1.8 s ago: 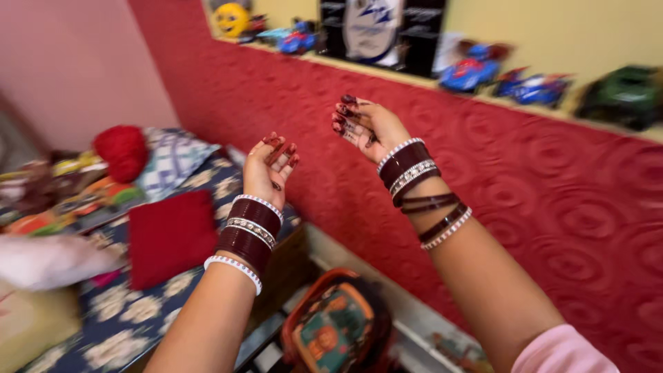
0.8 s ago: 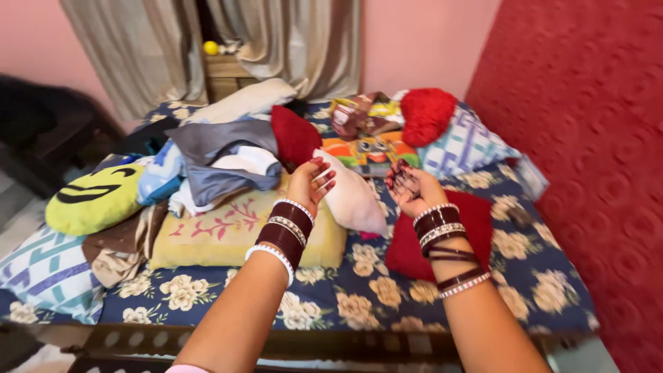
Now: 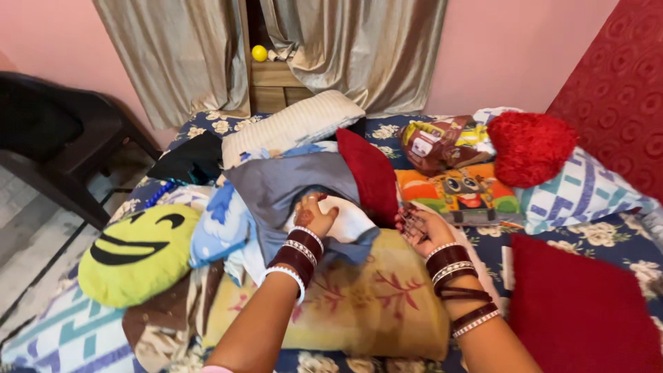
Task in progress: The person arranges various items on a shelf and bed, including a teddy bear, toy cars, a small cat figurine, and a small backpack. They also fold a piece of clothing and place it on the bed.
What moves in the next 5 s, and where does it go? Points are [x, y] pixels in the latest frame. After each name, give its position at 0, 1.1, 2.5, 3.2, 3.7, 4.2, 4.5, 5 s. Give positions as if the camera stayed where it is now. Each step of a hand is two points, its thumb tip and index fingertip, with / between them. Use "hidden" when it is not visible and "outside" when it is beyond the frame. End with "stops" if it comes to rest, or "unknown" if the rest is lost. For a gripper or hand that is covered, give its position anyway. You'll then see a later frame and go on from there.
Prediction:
red square cushion: [578, 309] [578, 309] [416, 183] [349, 212] [358, 242] [331, 260] [352, 248] [353, 237]
grey cushion cover: [290, 192] [286, 187] [294, 194] [291, 170] [303, 170] [292, 160] [299, 167] [299, 175]
small white fluffy cushion: [461, 254] [455, 210] hidden [400, 207] stops
left hand: [336, 210]/[323, 197] [418, 214]/[394, 194] [359, 202]/[342, 193] [290, 186]/[297, 186] [289, 210]/[291, 202] [301, 172]/[299, 167] [270, 210]/[272, 200] [265, 216]/[268, 207]
right hand: [414, 211]/[408, 208] [494, 225]/[488, 228] [412, 221]/[396, 200] [353, 261]/[339, 238] [362, 188]/[374, 166] [337, 196]/[332, 194] [372, 181]/[372, 177] [296, 252]/[284, 224]

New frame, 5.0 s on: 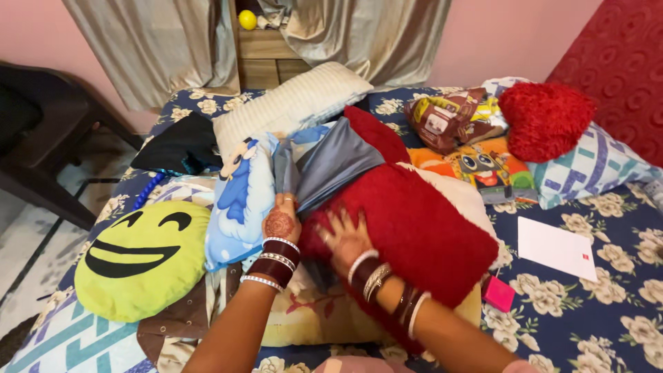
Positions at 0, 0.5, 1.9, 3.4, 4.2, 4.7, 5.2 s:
red square cushion: [404, 236] [415, 226] [392, 225] [366, 211] [371, 189] [376, 201] [380, 193]
grey cushion cover: [329, 166] [326, 154] [378, 124] [356, 124] [339, 115] [365, 146] [366, 146]
left hand: [291, 213]/[294, 203] [331, 184]/[329, 175] [356, 169]/[364, 157] [377, 169]/[359, 136] [366, 137]/[356, 137] [364, 204]/[341, 179] [332, 188]/[328, 202]
right hand: [333, 253]/[318, 223] [333, 190]/[337, 183] [429, 174]/[436, 156] [391, 163]/[399, 138] [396, 187]/[407, 162] [399, 228]/[396, 196] [380, 227]/[377, 188]

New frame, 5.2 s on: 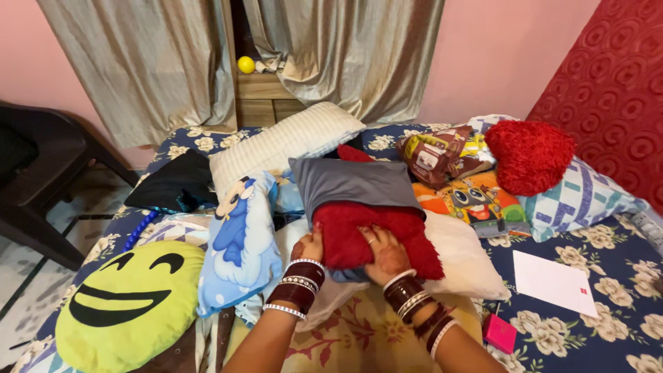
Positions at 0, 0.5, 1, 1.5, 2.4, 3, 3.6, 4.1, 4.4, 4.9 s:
red square cushion: [365, 233] [367, 214] [385, 214] [376, 211] [376, 211] [357, 190] [363, 205] [375, 199] [373, 217] [362, 237]
grey cushion cover: [352, 184] [346, 176] [357, 177] [346, 175] [351, 182] [343, 165] [357, 233] [360, 231] [354, 209] [359, 223]
left hand: [319, 226]/[316, 240] [353, 258]/[349, 233] [364, 248]/[353, 240] [345, 215]/[337, 224] [350, 242]/[345, 232] [434, 209]/[442, 199] [375, 242]/[372, 241] [334, 225]/[329, 212] [326, 233]/[321, 211] [328, 256]/[320, 236]
right hand: [367, 267]/[363, 227] [376, 232]/[373, 205] [375, 239]/[365, 222] [356, 251]/[352, 238] [382, 272]/[380, 264] [382, 243]/[381, 238] [419, 224]/[418, 220] [414, 222]/[414, 214] [402, 248]/[404, 232] [394, 241]/[398, 223]

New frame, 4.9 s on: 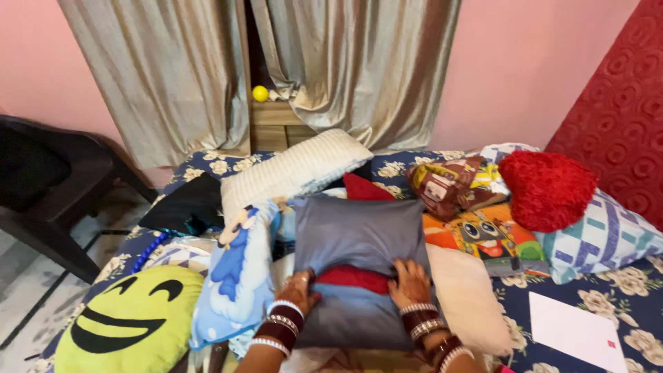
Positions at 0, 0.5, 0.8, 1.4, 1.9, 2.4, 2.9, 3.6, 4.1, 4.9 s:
red square cushion: [354, 278] [358, 287] [329, 271] [329, 271] hidden hidden hidden hidden hidden hidden
grey cushion cover: [359, 259] [371, 271] [352, 261] [352, 261] hidden hidden hidden hidden hidden hidden
left hand: [321, 296]/[314, 275] [316, 296]/[305, 275] [370, 308]/[364, 283] outside outside outside outside outside outside unknown
right hand: [391, 282]/[394, 263] [408, 304]/[434, 293] [450, 345]/[452, 343] outside outside unknown

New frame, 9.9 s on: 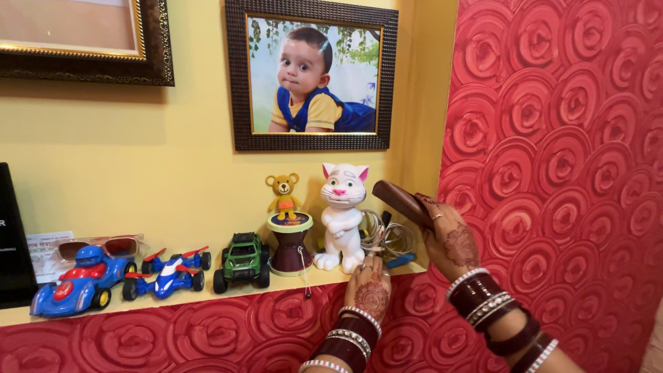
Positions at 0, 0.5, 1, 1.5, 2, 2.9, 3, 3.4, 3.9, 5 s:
brown leather case: [404, 204] [393, 217] [394, 231] [368, 213] [358, 211] [359, 212] [365, 214] [365, 214] [365, 214] hidden
left hand: [380, 281]/[378, 273] [355, 271]/[340, 242] [352, 240]/[307, 216] [346, 245]/[305, 224] [345, 244]/[302, 224] [344, 247]/[301, 230] [344, 247]/[299, 228] [342, 253]/[303, 229] [329, 296]/[303, 269] unknown
right hand: [428, 229]/[420, 195] [431, 232]/[406, 216] [418, 246]/[389, 226] [385, 236]/[363, 213] [377, 209]/[352, 191] [386, 226]/[372, 198] [385, 239]/[379, 217] [376, 263]/[372, 259] [382, 250]/[378, 239] unknown

